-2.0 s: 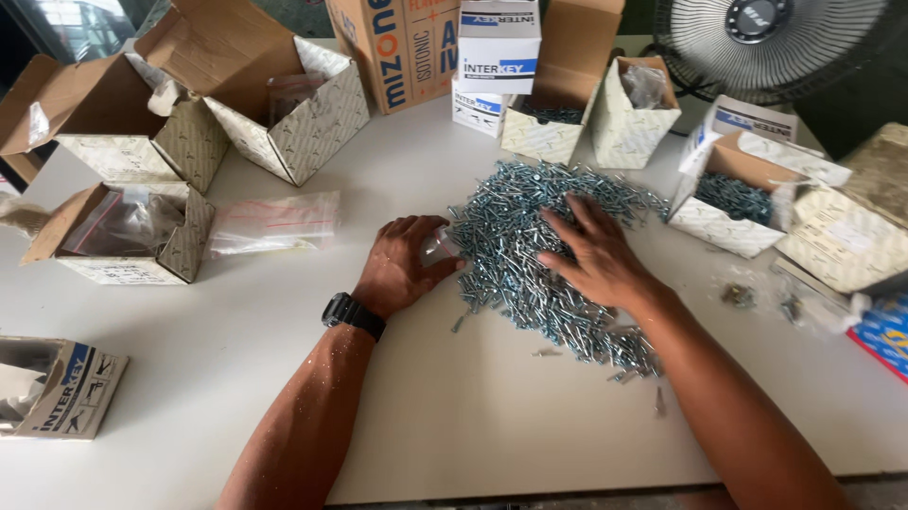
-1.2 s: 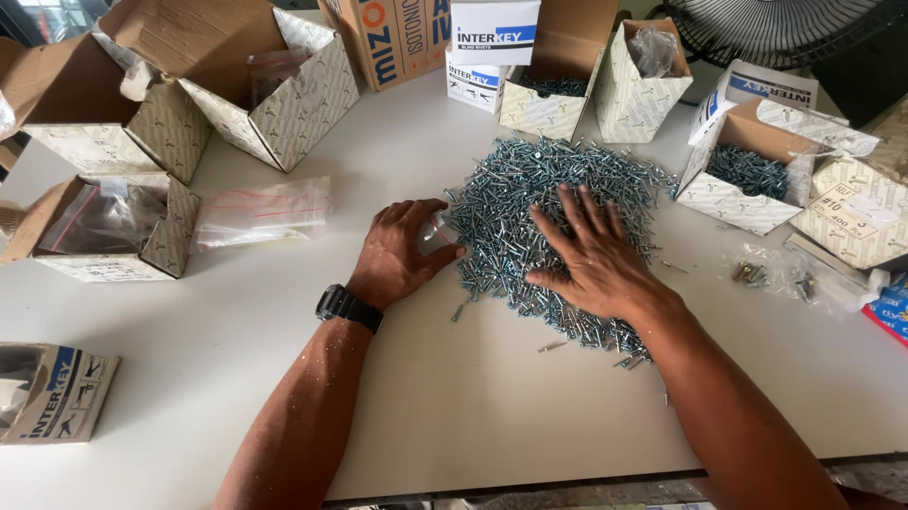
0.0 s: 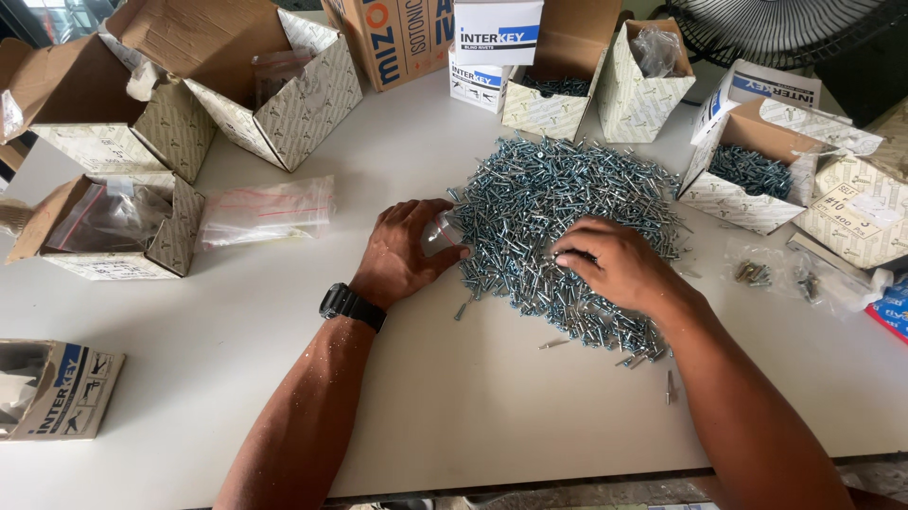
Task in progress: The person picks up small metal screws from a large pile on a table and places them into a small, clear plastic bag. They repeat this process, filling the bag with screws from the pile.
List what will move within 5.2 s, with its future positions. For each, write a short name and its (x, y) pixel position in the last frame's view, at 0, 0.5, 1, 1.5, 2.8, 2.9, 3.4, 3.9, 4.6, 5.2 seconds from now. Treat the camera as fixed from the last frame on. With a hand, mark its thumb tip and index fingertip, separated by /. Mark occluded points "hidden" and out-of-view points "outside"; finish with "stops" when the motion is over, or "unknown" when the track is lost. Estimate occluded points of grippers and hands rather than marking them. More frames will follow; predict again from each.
handful of small metal screws: hidden (590, 226) (586, 235) (582, 244) (578, 264) (577, 262) (602, 245) (603, 254) (579, 265) (576, 268)
right hand: (563, 259)/(553, 249) (591, 228)/(577, 220) (560, 265)/(546, 252) (576, 256)/(569, 256) (571, 273)/(574, 263) (571, 270)/(572, 262) (598, 226)/(588, 235) (587, 227)/(578, 241) (564, 269)/(566, 265) (548, 281)/(551, 281)

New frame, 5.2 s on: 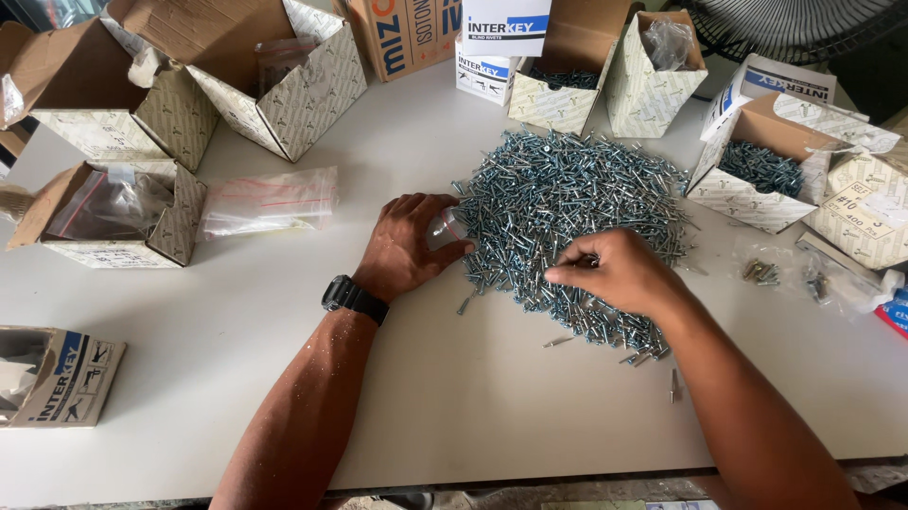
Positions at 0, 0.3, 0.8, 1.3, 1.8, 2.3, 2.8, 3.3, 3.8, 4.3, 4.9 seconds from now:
small clear plastic bag: (445, 228) (445, 228) (444, 227) (454, 228) (454, 227) (452, 229) (442, 221) (429, 208) (448, 224) stops
handful of small metal screws: (582, 262) (580, 262) (600, 246) (477, 214) (458, 215) hidden hidden hidden hidden hidden hidden
handful of small metal screws: hidden hidden hidden hidden hidden hidden hidden hidden (555, 249) (565, 242) (572, 241)
left hand: (474, 243)/(460, 201) (473, 242)/(459, 201) (471, 243)/(455, 197) (471, 252)/(462, 199) (473, 251)/(461, 201) (471, 249)/(459, 199) (467, 244)/(446, 200) (459, 228)/(432, 188) (473, 243)/(450, 199) stops
right hand: (553, 274)/(556, 275) (563, 277)/(564, 272) (585, 226)/(578, 229) (486, 225)/(460, 190) (472, 232)/(449, 183) (462, 229)/(446, 171) (456, 218)/(431, 174) (529, 261)/(520, 239) (555, 255)/(548, 242) (567, 246)/(560, 227) (567, 249)/(561, 230)

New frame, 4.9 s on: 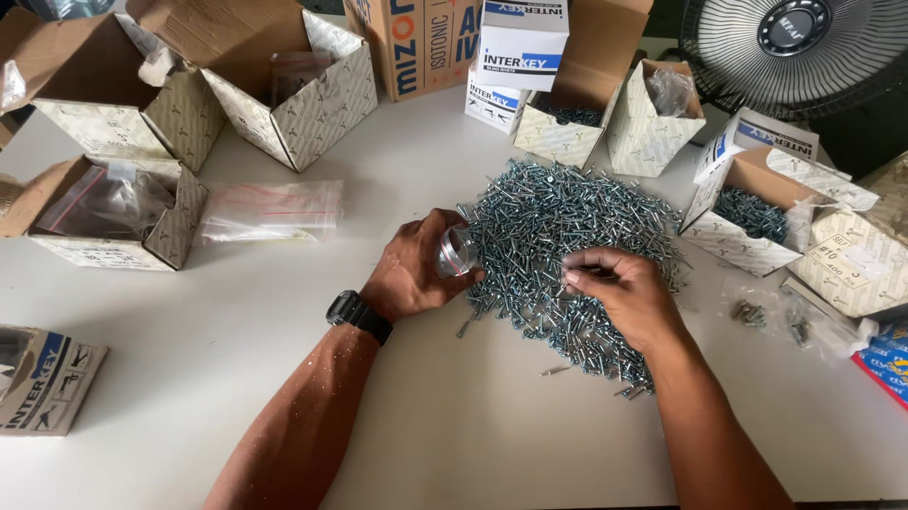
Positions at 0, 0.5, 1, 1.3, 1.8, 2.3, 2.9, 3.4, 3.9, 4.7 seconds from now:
handful of small metal screws: (575, 273) (559, 293) (575, 282) (589, 274) (586, 268) (568, 292) (573, 290) (559, 288) (599, 268) (580, 292)
right hand: (569, 281)/(564, 262) (551, 302)/(546, 283) (572, 289)/(569, 269) (591, 256)/(575, 248) (583, 268)/(576, 249) (550, 297)/(549, 289) (561, 290)/(558, 287) (542, 288)/(542, 284) (607, 250)/(589, 247) (564, 295)/(569, 290)

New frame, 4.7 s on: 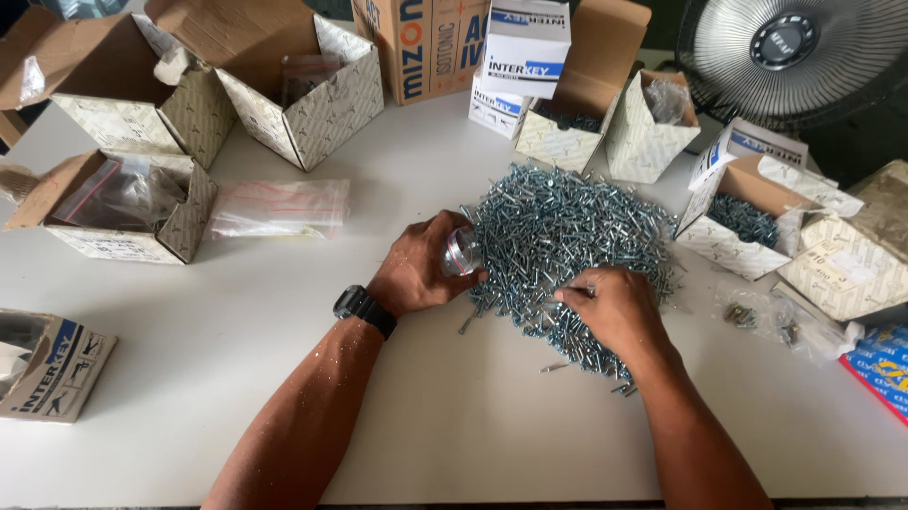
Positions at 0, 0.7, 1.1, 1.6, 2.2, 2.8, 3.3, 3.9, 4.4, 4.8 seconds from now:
small clear plastic bag: (461, 252) (462, 252) (464, 251) (464, 251) (457, 247) (452, 243) (452, 244) (440, 226) (453, 242) (455, 245)
handful of small metal screws: (579, 292) (596, 274) (564, 287) (576, 284) (497, 225) (476, 217) (460, 235) hidden hidden hidden
left hand: (480, 273)/(467, 230) (480, 274)/(468, 230) (481, 273)/(468, 231) (482, 274)/(468, 230) (478, 267)/(458, 221) (474, 263)/(453, 217) (475, 264)/(456, 220) (466, 248)/(443, 204) (477, 268)/(457, 220) (476, 269)/(462, 223)
right hand: (564, 295)/(568, 291) (607, 248)/(578, 252) (548, 285)/(542, 278) (557, 287)/(554, 282) (505, 222)/(486, 193) (488, 235)/(470, 191) (474, 239)/(454, 196) (502, 220)/(498, 193) (566, 264)/(568, 229) (566, 271)/(557, 259)

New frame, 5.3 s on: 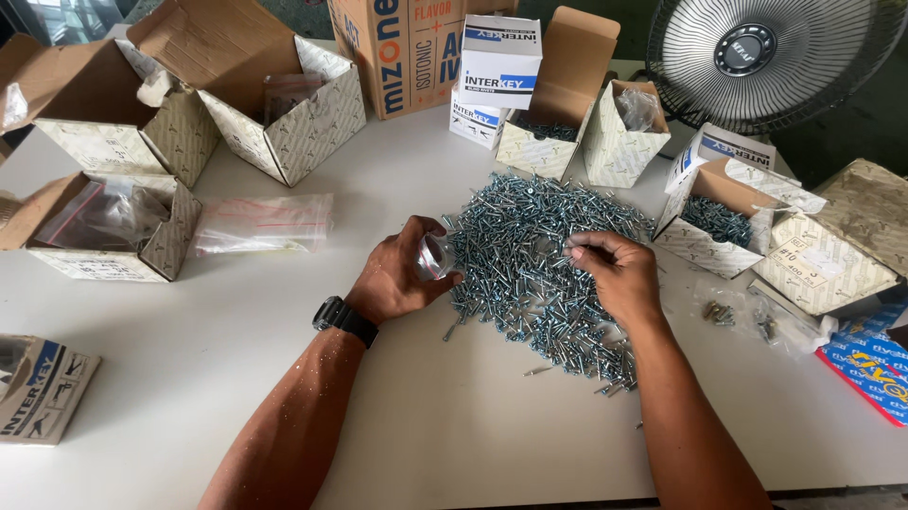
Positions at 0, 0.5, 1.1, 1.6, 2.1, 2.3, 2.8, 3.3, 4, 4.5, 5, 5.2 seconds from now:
handful of small metal screws: (573, 251) (576, 252) (571, 283) (585, 271) (578, 269) (574, 267) (633, 254) (606, 258) (609, 265) (604, 265) (557, 255) (560, 264)
right hand: (571, 250)/(571, 237) (577, 250)/(583, 230) (554, 295)/(558, 263) (570, 287)/(567, 277) (579, 272)/(574, 253) (576, 270)/(571, 248) (635, 224)/(615, 226) (591, 257)/(598, 246) (584, 267)/(585, 259) (599, 245)/(598, 246) (547, 270)/(544, 254) (552, 268)/(550, 261)

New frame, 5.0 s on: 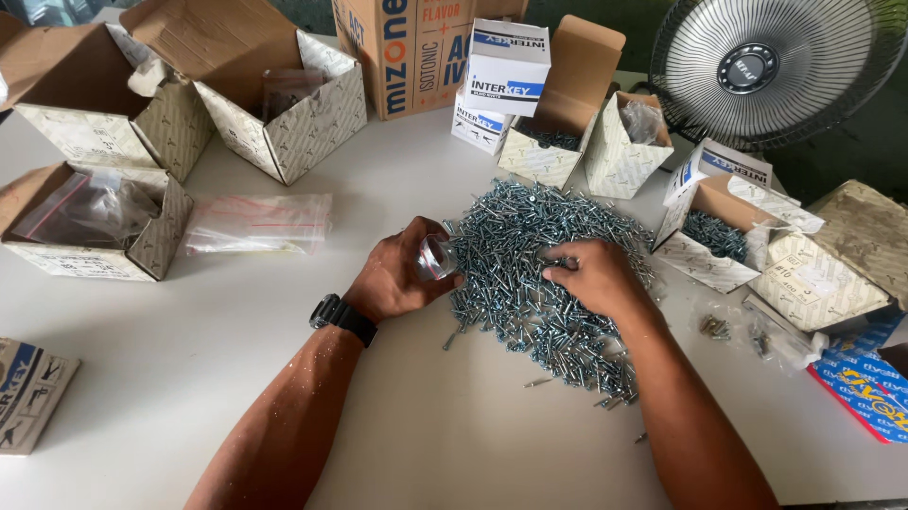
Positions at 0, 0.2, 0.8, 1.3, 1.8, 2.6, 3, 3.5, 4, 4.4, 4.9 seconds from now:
handful of small metal screws: (558, 264) (560, 272) (608, 263) (585, 260) (481, 239) (450, 238) hidden hidden hidden hidden hidden
right hand: (548, 279)/(544, 262) (552, 277)/(550, 269) (613, 239)/(599, 248) (589, 264)/(567, 234) (491, 258)/(464, 226) (469, 250)/(444, 217) (449, 255)/(434, 217) (515, 280)/(510, 248) (563, 282)/(560, 274) (565, 261)/(578, 265) (544, 265)/(539, 257)

